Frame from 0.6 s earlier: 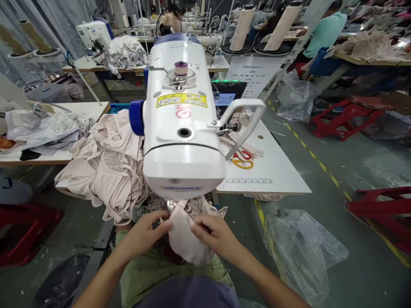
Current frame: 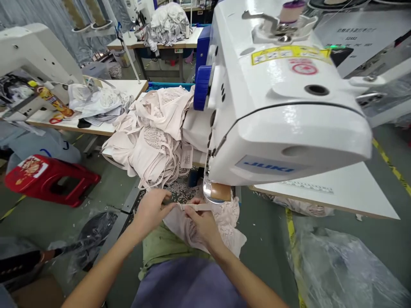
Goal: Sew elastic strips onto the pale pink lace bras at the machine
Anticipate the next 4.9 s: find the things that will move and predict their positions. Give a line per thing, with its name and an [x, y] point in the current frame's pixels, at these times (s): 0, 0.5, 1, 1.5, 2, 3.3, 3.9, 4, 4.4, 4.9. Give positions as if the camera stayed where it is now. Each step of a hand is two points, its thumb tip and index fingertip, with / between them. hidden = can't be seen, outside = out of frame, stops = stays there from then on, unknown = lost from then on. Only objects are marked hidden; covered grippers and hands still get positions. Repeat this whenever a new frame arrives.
pale pink lace bra: [199, 226] [203, 217] [214, 227] [221, 228] [224, 232] [211, 234] [210, 233] [209, 233] [218, 231] [216, 230]
red and yellow scissors: [309, 151] [309, 151] [309, 151] [309, 151] [284, 166] [229, 235] [224, 234] [224, 234] [253, 229] [296, 166]
left hand: [175, 204]/[171, 208] [179, 205]/[182, 211] [187, 208]/[189, 216] [195, 209]/[189, 219] [201, 212]/[200, 217] [201, 210]/[203, 220] [202, 208]/[200, 218] [200, 207]/[198, 218] [194, 206]/[196, 206] [193, 208]/[195, 211]
right hand: [186, 206]/[188, 207] [187, 229]/[188, 229] [193, 211]/[190, 210] [248, 182]/[240, 175] [279, 170]/[286, 153] [228, 241]/[223, 226] [219, 241]/[217, 225] [220, 240]/[216, 224] [250, 230]/[247, 218] [240, 215]/[235, 211]

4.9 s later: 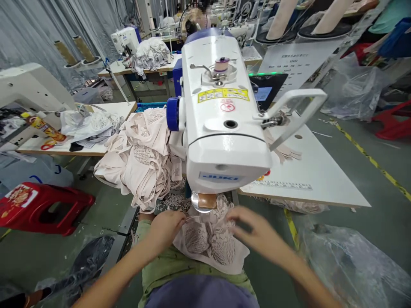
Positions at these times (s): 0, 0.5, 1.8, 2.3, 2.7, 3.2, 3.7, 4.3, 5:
pale pink lace bra: [209, 240] [226, 251] [226, 215] [210, 215] [222, 218] [220, 218] [216, 240] [221, 249] [200, 241]
left hand: [185, 221]/[187, 223] [212, 217]/[208, 238] [203, 203]/[199, 212] [193, 205]/[196, 202] [196, 204]/[200, 204] [197, 203]/[201, 202] [198, 221]/[202, 216] [198, 236]/[202, 236] [164, 218]/[163, 223]
right hand: [228, 223]/[225, 220] [224, 212]/[221, 215] [218, 183]/[214, 185] unknown

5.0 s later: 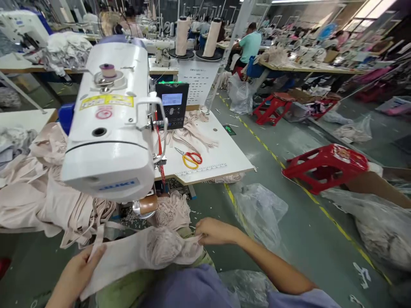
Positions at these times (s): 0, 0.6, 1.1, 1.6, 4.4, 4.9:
pale pink lace bra: [154, 251] [178, 257] [158, 265] [152, 274] [148, 245] [156, 229]
pale pink elastic strap: hidden [190, 142] [189, 176] [163, 222] hidden hidden
left hand: [108, 247]/[110, 253] [175, 252]/[176, 255] [155, 236]/[146, 251] [155, 245]/[147, 260] [140, 215]/[147, 217] [139, 218]/[145, 214]

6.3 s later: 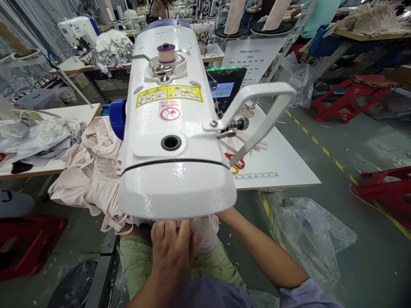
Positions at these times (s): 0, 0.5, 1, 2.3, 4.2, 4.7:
pale pink lace bra: [202, 235] [206, 235] [195, 236] [199, 237] [179, 261] [182, 267]
pale pink elastic strap: hidden hidden hidden [180, 211] [91, 245] [194, 272]
left hand: [189, 230]/[188, 210] [189, 227]/[190, 207] [165, 225]/[158, 208] unknown

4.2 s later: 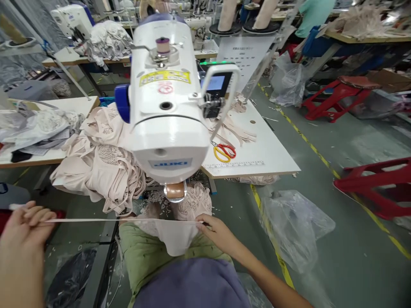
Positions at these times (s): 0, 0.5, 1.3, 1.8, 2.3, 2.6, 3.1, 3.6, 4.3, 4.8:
pale pink lace bra: [175, 234] [177, 235] [171, 222] [165, 220] [162, 227] [163, 221] [166, 220] [168, 219] [167, 218] [167, 213]
pale pink elastic strap: [96, 220] [187, 238] [174, 226] [176, 225] [177, 221] [175, 219] [178, 218] [184, 217] [184, 221] [190, 217]
right hand: [200, 223]/[197, 224] [175, 221]/[172, 221] [176, 212]/[179, 215] [177, 226]/[180, 218] [187, 218]/[184, 220] [177, 220]/[172, 218] [179, 218]/[178, 219] [186, 224]/[183, 224] [183, 220]/[183, 223] [189, 217]/[185, 216]

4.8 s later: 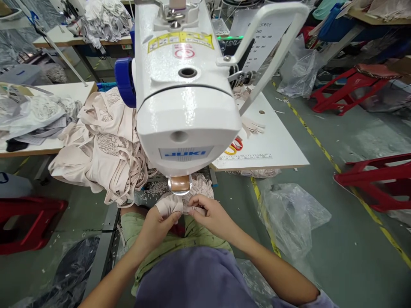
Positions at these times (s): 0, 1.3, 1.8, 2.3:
pale pink lace bra: [170, 206] [173, 207] [170, 200] [173, 191]
pale pink elastic strap: [194, 210] [196, 205] [193, 183] [190, 181]
left hand: [182, 211]/[183, 215] [186, 205]/[183, 210] [125, 220]/[139, 181] [173, 203]/[182, 188]
right hand: [193, 210]/[189, 209] [190, 207]/[189, 211] [186, 193]/[187, 194] [190, 184]/[195, 187]

